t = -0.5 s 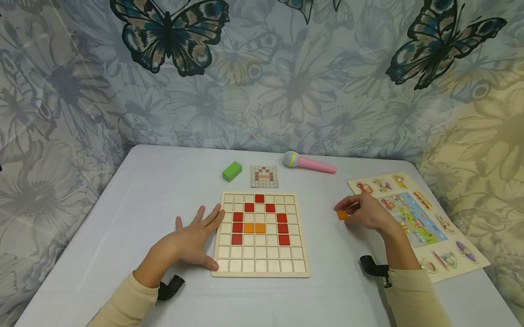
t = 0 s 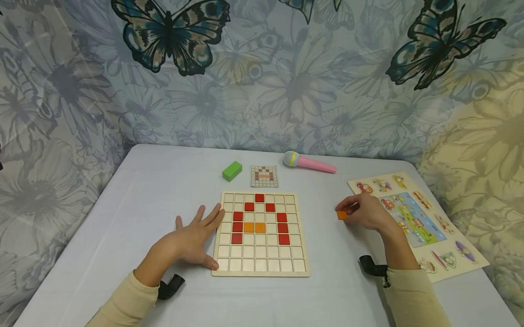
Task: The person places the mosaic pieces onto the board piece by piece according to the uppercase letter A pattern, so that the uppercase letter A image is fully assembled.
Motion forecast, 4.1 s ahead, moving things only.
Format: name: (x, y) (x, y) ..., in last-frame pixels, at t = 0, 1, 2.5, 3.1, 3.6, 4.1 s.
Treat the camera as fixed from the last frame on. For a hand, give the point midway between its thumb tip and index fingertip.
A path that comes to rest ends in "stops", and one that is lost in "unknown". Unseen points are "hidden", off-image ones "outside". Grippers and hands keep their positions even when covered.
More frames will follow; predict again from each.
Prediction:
orange square mosaic tile: (342, 214) (334, 212) (295, 218) (280, 222) (273, 225) (272, 227)
right hand: (348, 217) (340, 215) (301, 220) (287, 224) (280, 228) (278, 229)

